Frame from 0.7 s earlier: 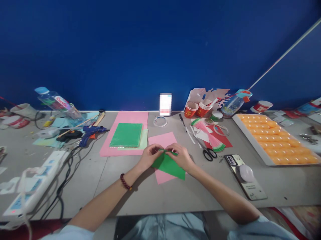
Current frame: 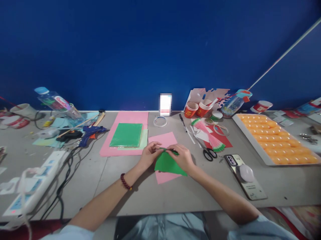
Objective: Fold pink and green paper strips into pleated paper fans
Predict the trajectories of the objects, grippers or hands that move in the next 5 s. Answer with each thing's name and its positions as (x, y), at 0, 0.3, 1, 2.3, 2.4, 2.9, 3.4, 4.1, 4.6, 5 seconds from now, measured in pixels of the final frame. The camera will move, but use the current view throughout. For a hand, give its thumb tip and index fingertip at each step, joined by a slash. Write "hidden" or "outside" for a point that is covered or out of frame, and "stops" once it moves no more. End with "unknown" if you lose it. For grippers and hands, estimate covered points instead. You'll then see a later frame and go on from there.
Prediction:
green paper sheet: (170, 163) (169, 163) (167, 172) (166, 179) (166, 179) (166, 178) (166, 175) (166, 175) stops
left hand: (164, 150)/(161, 145) (164, 150)/(162, 145) (165, 153)/(165, 155) (164, 153)/(161, 159) (165, 153)/(161, 160) (166, 154)/(161, 160) (166, 155)/(163, 159) (166, 155)/(163, 157) stops

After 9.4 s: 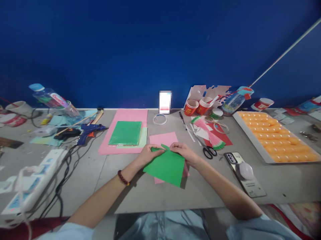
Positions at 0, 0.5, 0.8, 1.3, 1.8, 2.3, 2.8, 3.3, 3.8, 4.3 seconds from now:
green paper sheet: (165, 167) (165, 166) (165, 165) (165, 164) (164, 164) (164, 162) (164, 162) (164, 162) (164, 160) (164, 159)
narrow green paper strip: hidden hidden hidden hidden hidden (170, 143) (171, 141) (171, 144) (173, 141) (178, 136)
right hand: (169, 149)/(171, 151) (170, 149)/(172, 153) (171, 147)/(173, 150) (171, 148)/(174, 152) (172, 147)/(175, 151) (173, 143)/(175, 148) (174, 143)/(177, 148) (174, 145)/(178, 150) (176, 141)/(178, 147) (178, 141)/(182, 145)

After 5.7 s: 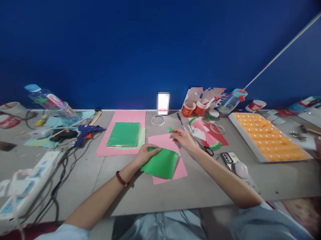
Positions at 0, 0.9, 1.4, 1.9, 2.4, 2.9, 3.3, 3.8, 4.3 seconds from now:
green paper sheet: (161, 163) (162, 160) (164, 160) (164, 155) (165, 155) (168, 164) (166, 174) (164, 180) (163, 180)
narrow green paper strip: (172, 131) (164, 128) stops
left hand: (162, 150)/(161, 150) (161, 149)/(161, 148) (160, 148)/(161, 147) (153, 145)/(156, 143) (155, 145)/(155, 146) (160, 154)/(164, 155) (167, 159)/(163, 166) (168, 163)/(159, 169) (168, 165)/(158, 169)
right hand: (170, 133)/(171, 132) (172, 128)/(171, 128) (173, 149)/(171, 150) (177, 145)/(172, 144) (177, 144)/(175, 145) (175, 147)/(172, 141) (169, 155)/(165, 150) (170, 161)/(167, 161) (174, 162)/(170, 162)

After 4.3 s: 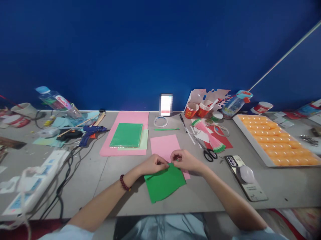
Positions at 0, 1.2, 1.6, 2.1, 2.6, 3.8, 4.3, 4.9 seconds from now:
green paper sheet: (165, 182) (165, 183) (164, 183) (164, 182) (167, 178) (166, 177) (167, 175) (171, 171)
left hand: (170, 166)/(160, 171) (171, 166)/(162, 172) (170, 166)/(162, 172) (170, 167)/(168, 173) (169, 163)/(169, 162) (164, 161)/(164, 159) stops
right hand: (176, 163)/(172, 164) (174, 164)/(171, 165) (175, 164)/(171, 164) (182, 161)/(180, 162) (172, 159)/(170, 159) (170, 158)/(171, 160) (171, 156)/(172, 158) (175, 153)/(175, 155)

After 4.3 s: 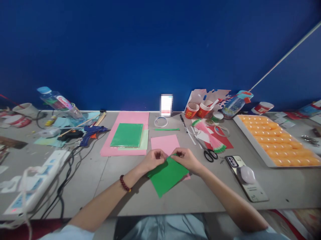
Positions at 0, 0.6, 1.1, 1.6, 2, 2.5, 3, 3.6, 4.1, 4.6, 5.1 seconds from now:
green paper sheet: (167, 175) (171, 171) (177, 167) (181, 163) (183, 160) (187, 154) (182, 160) (174, 155) (169, 162) (175, 174) (170, 183)
left hand: (166, 161)/(165, 159) (167, 161)/(165, 160) (166, 161)/(164, 160) (167, 160)/(164, 159) (167, 159)/(163, 158) (166, 158)/(162, 157) (168, 159)/(166, 155) (167, 160)/(165, 162) (173, 181)/(175, 167) (168, 161)/(166, 149) (169, 159)/(169, 152)
right hand: (172, 157)/(172, 158) (175, 153)/(176, 155) (179, 149)/(180, 151) (184, 146)/(184, 147) (187, 143)/(188, 145) (191, 139)/(192, 140) (185, 148)/(185, 148) (184, 141)/(182, 146) (175, 156)/(173, 154) (175, 165)/(176, 160) (174, 164)/(173, 160)

